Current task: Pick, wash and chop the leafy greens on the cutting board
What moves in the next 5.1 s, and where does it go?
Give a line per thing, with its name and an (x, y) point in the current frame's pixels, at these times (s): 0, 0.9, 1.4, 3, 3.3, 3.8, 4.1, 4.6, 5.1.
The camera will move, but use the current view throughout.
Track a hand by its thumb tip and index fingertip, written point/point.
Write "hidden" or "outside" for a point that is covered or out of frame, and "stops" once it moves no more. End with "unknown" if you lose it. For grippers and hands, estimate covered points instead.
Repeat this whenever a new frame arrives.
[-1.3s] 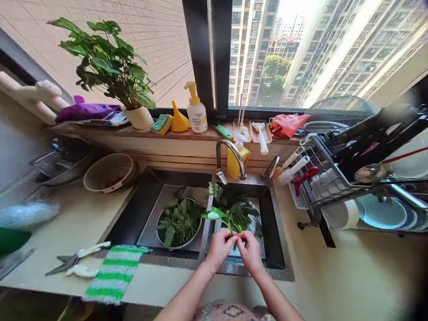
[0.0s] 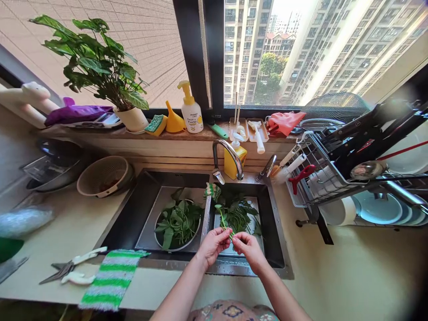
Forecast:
short leafy green stem: (224, 222) (229, 231) (232, 233) (232, 229) (214, 220) (226, 221) (229, 220) (230, 229) (219, 229)
handful of green stem scraps: hidden hidden (266, 217) hidden (254, 218) (238, 232) (239, 232) (251, 222) (263, 212)
left hand: (231, 231)/(231, 231) (235, 238)/(233, 238) (234, 262)/(233, 261) (232, 246)/(231, 246) (227, 228)/(226, 227) (230, 230)/(231, 229) (233, 233)/(233, 230) (237, 249)/(238, 244) (229, 235)/(228, 235)
right hand: (233, 239)/(233, 241) (234, 236)/(236, 243) (266, 205)/(267, 212) unknown

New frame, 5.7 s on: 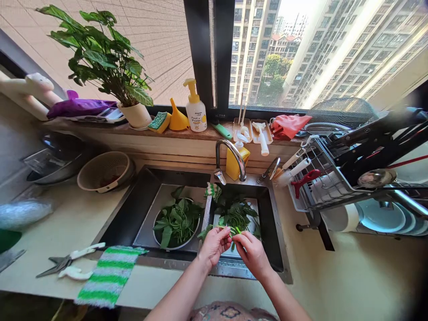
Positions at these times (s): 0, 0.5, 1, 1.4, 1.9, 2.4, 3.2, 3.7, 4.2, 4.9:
short leafy green stem: (217, 227) (216, 226) (218, 225) (226, 230) (213, 223) (209, 225) (186, 216) (181, 209) (187, 210) hidden
handful of green stem scraps: (239, 235) (238, 235) (236, 239) (243, 223) (243, 225) (233, 236) (263, 206) hidden hidden hidden
left hand: (231, 227)/(227, 231) (233, 231)/(229, 232) (233, 237)/(229, 243) (235, 259)/(229, 261) (231, 231)/(227, 234) (231, 232)/(225, 237) (187, 238)/(186, 241) (181, 211)/(181, 215) (186, 229)/(185, 229) (234, 224)/(231, 228)
right hand: (237, 243)/(231, 242) (236, 244)/(233, 247) (235, 245)/(232, 247) (240, 227)/(241, 229) (244, 229)/(243, 227) (233, 246)/(229, 249) (261, 209)/(265, 211) unknown

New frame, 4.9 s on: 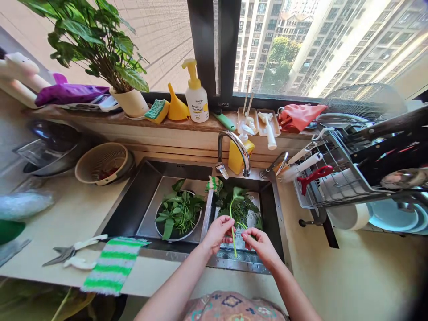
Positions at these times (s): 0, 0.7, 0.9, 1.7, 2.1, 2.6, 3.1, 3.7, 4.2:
long leafy green stem: (232, 221) (233, 222) (233, 222) (221, 224) (224, 219) (228, 223) (232, 232) (220, 224) (226, 215)
handful of green stem scraps: hidden (249, 235) (249, 235) (262, 200) (241, 230) (238, 239) (269, 198) (260, 195) (243, 241)
left hand: (237, 220)/(233, 224) (244, 227)/(234, 221) (242, 227)/(233, 223) (229, 231)/(223, 225) (232, 223)/(225, 218) (234, 231)/(230, 222) (230, 255)/(231, 243) (224, 239)/(222, 231) (233, 228)/(231, 222)
right hand: (243, 235)/(243, 239) (248, 248)/(243, 248) (247, 246)/(243, 248) (260, 205)/(260, 204) (237, 241)/(235, 242) (239, 249)/(235, 252) (267, 194)/(270, 197) (258, 199)/(259, 198) (238, 246)/(237, 248)

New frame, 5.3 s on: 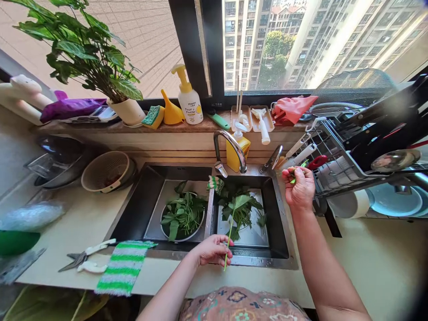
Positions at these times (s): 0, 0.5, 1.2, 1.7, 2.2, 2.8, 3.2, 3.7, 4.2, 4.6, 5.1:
long leafy green stem: (231, 228) (229, 213) (231, 212) (237, 225) (231, 229) (225, 213) (225, 213) (225, 213) (228, 211) (235, 228) (173, 228)
handful of green stem scraps: (296, 173) (250, 235) (249, 237) (268, 190) (300, 176) (244, 233) (240, 232) (244, 236) (245, 234) (254, 215) (263, 199)
left hand: (231, 250)/(233, 244) (235, 224)/(235, 219) (241, 226)/(238, 223) (238, 248)/(238, 242) (233, 244)/(234, 240) (230, 224)/(230, 217) (235, 229)/(235, 222) (234, 227)/(233, 220) (238, 228)/(237, 222) (238, 242)/(240, 235) (175, 256)/(179, 249)
right hand: (293, 170)/(296, 169) (245, 235)/(244, 237) (247, 246)/(243, 249) (267, 185)/(270, 188) (294, 173)/(299, 174) (240, 241)/(237, 240) (241, 245)/(237, 247) (242, 244)/(240, 247) (246, 246)/(242, 249) (248, 218)/(249, 220) (260, 193)/(263, 194)

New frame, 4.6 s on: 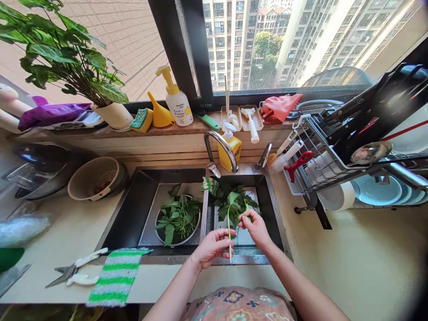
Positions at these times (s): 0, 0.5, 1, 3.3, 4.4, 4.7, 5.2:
long leafy green stem: (229, 227) (165, 232) (171, 218) hidden hidden hidden hidden
handful of green stem scraps: (247, 213) (256, 197) (210, 221) hidden hidden hidden hidden
left hand: (232, 241)/(235, 234) (168, 261)/(173, 254) (177, 232)/(176, 225) (239, 221)/(239, 224) (234, 219)/(235, 225) (242, 227)/(239, 231) (232, 219)/(231, 224)
right hand: (242, 217)/(243, 219) (253, 191)/(256, 192) (204, 230)/(210, 231) (235, 225)/(238, 222) (249, 225)/(248, 228) (243, 221)/(244, 228) (241, 225)/(240, 229)

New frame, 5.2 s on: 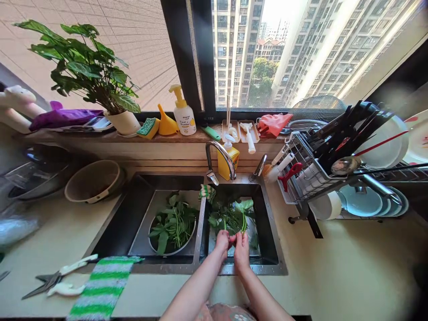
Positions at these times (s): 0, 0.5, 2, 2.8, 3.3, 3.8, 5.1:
bunch of leafy greens: (237, 219) (236, 217) (235, 220) (239, 232) (187, 236) (165, 222) (167, 236)
left hand: (228, 228)/(227, 233) (229, 228)/(229, 234) (230, 241)/(230, 251) (166, 251)/(172, 255) unknown

